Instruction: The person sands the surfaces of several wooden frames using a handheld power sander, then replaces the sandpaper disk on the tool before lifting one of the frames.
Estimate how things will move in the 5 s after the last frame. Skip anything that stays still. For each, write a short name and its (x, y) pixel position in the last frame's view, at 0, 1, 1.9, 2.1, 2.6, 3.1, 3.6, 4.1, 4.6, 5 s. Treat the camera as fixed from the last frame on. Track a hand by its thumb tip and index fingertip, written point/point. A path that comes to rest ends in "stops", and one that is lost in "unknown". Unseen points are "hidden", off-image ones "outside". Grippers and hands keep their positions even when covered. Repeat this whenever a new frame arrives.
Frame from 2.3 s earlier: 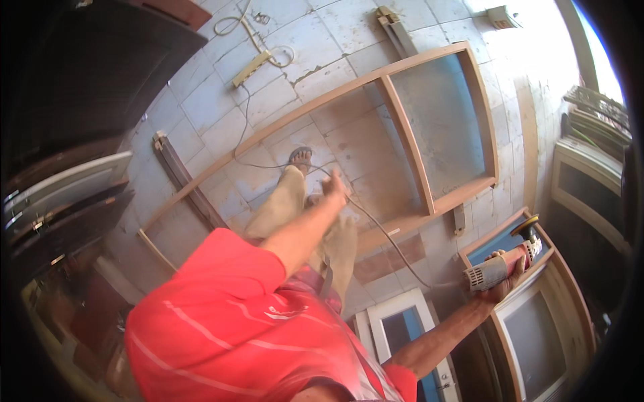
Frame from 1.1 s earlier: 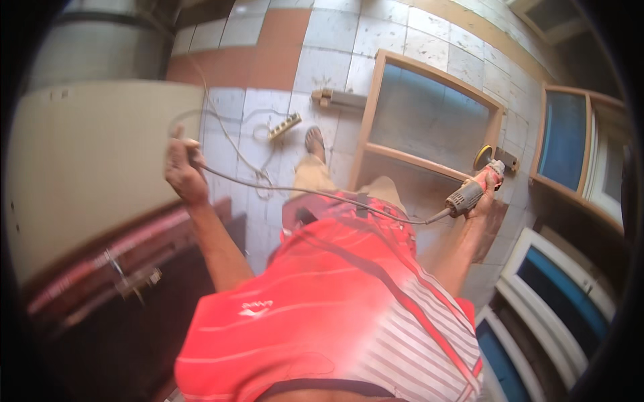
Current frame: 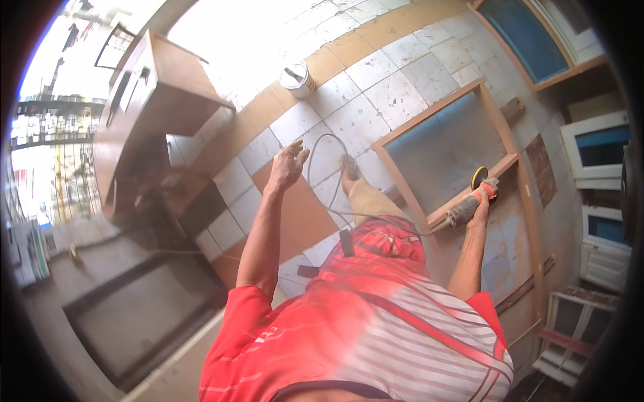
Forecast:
red and grey power sander: (474, 201) (418, 169) (334, 189) (318, 155) (353, 82) (396, 74) (430, 89) (411, 110) stops
grey power cord: (324, 136) (409, 110) stops
left hand: (303, 148)/(300, 142) (226, 74)/(230, 78) (351, 9)/(352, 13) (389, 21)/(388, 25) (398, 14)/(407, 21) (401, 50)/(396, 57) (436, 86)/(430, 93) (416, 106)/(412, 111) stops
right hand: (483, 185)/(474, 190) (427, 157)/(435, 171) (342, 178)/(341, 187) (326, 153)/(326, 162) (359, 77)/(356, 84) (401, 69)/(394, 74) (432, 84)/(425, 94) (417, 109)/(412, 116) stops

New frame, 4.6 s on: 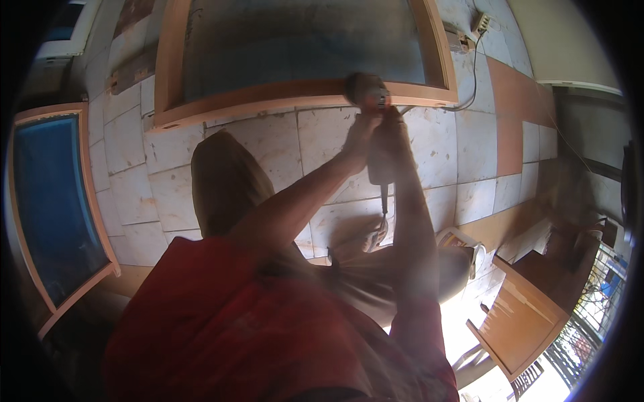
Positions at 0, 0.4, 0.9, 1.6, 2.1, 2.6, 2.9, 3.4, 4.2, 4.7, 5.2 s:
red and grey power sander: (377, 119) (374, 117) (451, 123) (433, 113) (436, 115) (320, 110) (295, 116) (309, 110) (174, 127) (183, 125) (206, 127)
left hand: (377, 116)/(383, 115) (379, 112)/(387, 112) (460, 119)/(463, 116) (439, 107)/(438, 106) (446, 111)/(444, 107) (312, 101)/(326, 100) (282, 103)/(301, 101) (304, 104)/(316, 98) (161, 123)/(180, 110) (170, 122)/(190, 109) (188, 120)/(207, 109)
right hand: (369, 117)/(379, 115) (362, 115)/(371, 111) (446, 119)/(447, 119) (424, 110)/(428, 109) (429, 109)/(433, 106) (313, 112)/(317, 96) (292, 118)/(299, 104) (295, 111)/(310, 101) (160, 126)/(172, 113) (169, 125)/(184, 112) (189, 124)/(198, 113)

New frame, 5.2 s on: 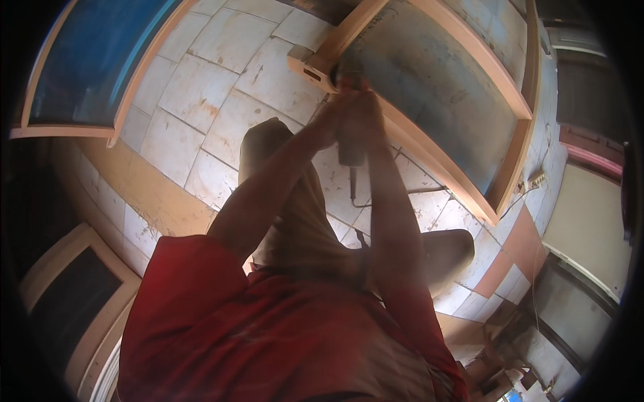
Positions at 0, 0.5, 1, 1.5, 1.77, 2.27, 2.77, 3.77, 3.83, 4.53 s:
red and grey power sander: (351, 109) (381, 122) (390, 136) (411, 163) (396, 144) (465, 221) (452, 196) (485, 234) (483, 230) (461, 213)
left hand: (350, 91)/(363, 97) (382, 110)/(388, 116) (398, 124)/(403, 131) (426, 156)/(421, 162) (407, 133)/(409, 140) (481, 223)/(470, 215) (469, 196)/(463, 201) (349, 99)/(357, 77) stops
right hand: (341, 92)/(349, 90) (364, 111)/(370, 104) (378, 129)/(394, 120) (408, 149)/(406, 146) (390, 133)/(405, 137) (468, 211)/(463, 212) (452, 190)/(456, 196) (488, 223)/(485, 223) (481, 220)/(480, 219) (460, 207)/(463, 207)

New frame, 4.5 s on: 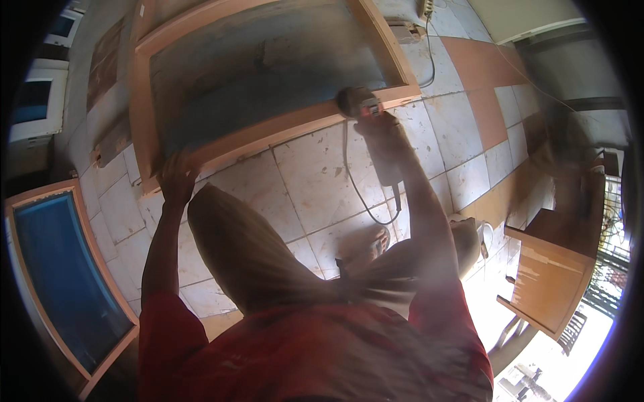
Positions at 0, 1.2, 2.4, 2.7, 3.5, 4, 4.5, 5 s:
red and grey power sander: (372, 129) (319, 143) (166, 167) (170, 162) (163, 156) (168, 159) (163, 152) (154, 105)
left hand: (198, 167)/(184, 150) (245, 176)/(218, 159) (152, 175)/(158, 161) (158, 160)/(164, 151) (157, 152)/(156, 143) (167, 151)/(167, 144) (155, 151)/(153, 140) (151, 137)/(149, 135)
right hand: (364, 126)/(369, 121) (298, 149)/(301, 138) (171, 175)/(172, 159) (170, 168)/(164, 151) (157, 160)/(155, 149) (158, 164)/(157, 155) (161, 153)/(158, 145) (146, 118)/(154, 106)

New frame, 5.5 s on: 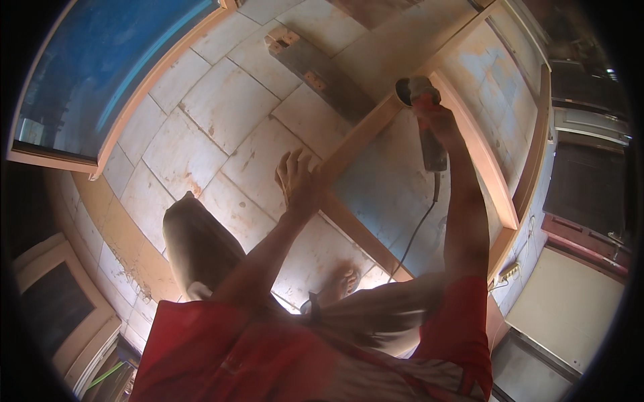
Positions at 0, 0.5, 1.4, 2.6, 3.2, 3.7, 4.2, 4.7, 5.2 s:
red and grey power sander: (428, 116) (450, 89) (427, 108) (365, 193) (412, 147) (446, 94) (440, 100) (360, 200) (427, 159)
left hand: (315, 168)/(308, 156) (307, 171)/(305, 156) (305, 168)/(295, 147) (386, 196)/(387, 194) (380, 204)/(355, 179) (316, 178)/(304, 158) (316, 177)/(305, 154) (214, 158)/(207, 148) (253, 139)/(244, 135)
right hand: (416, 109)/(420, 113) (437, 78)/(443, 87) (418, 103)/(423, 110) (361, 204)/(365, 183) (399, 147)/(404, 143) (437, 86)/(439, 92) (433, 96)/(434, 99) (358, 210)/(362, 189) (417, 149)/(417, 143)

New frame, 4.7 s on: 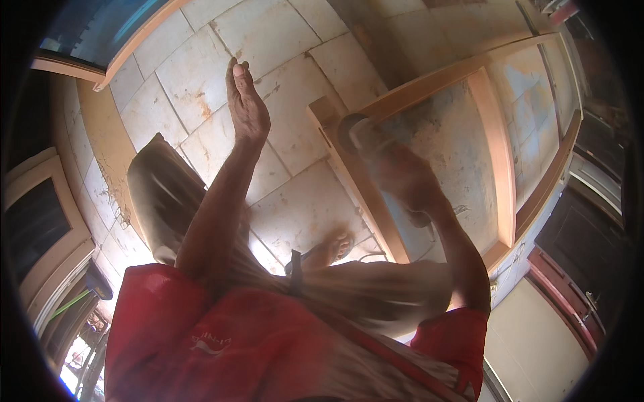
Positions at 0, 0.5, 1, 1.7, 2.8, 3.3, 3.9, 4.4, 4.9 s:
red and grey power sander: (387, 163) (462, 146) (358, 208) (394, 295) (392, 301) (342, 199) (390, 298) (390, 299) (405, 336)
left hand: (247, 68)/(237, 61) (297, 61)/(282, 60) (343, 79)/(333, 90) (349, 114)/(327, 101) (345, 101)/(330, 90) (404, 105)/(411, 63) (398, 117)/(399, 94) (375, 190)/(384, 155) (363, 187)/(378, 164)
right hand: (383, 172)/(392, 152) (457, 131)/(456, 127) (343, 204)/(358, 199) (396, 287)/(396, 285) (393, 290)/(392, 289) (338, 182)/(360, 182) (392, 285)/(389, 284) (395, 291)/(395, 288) (417, 336)/(413, 330)

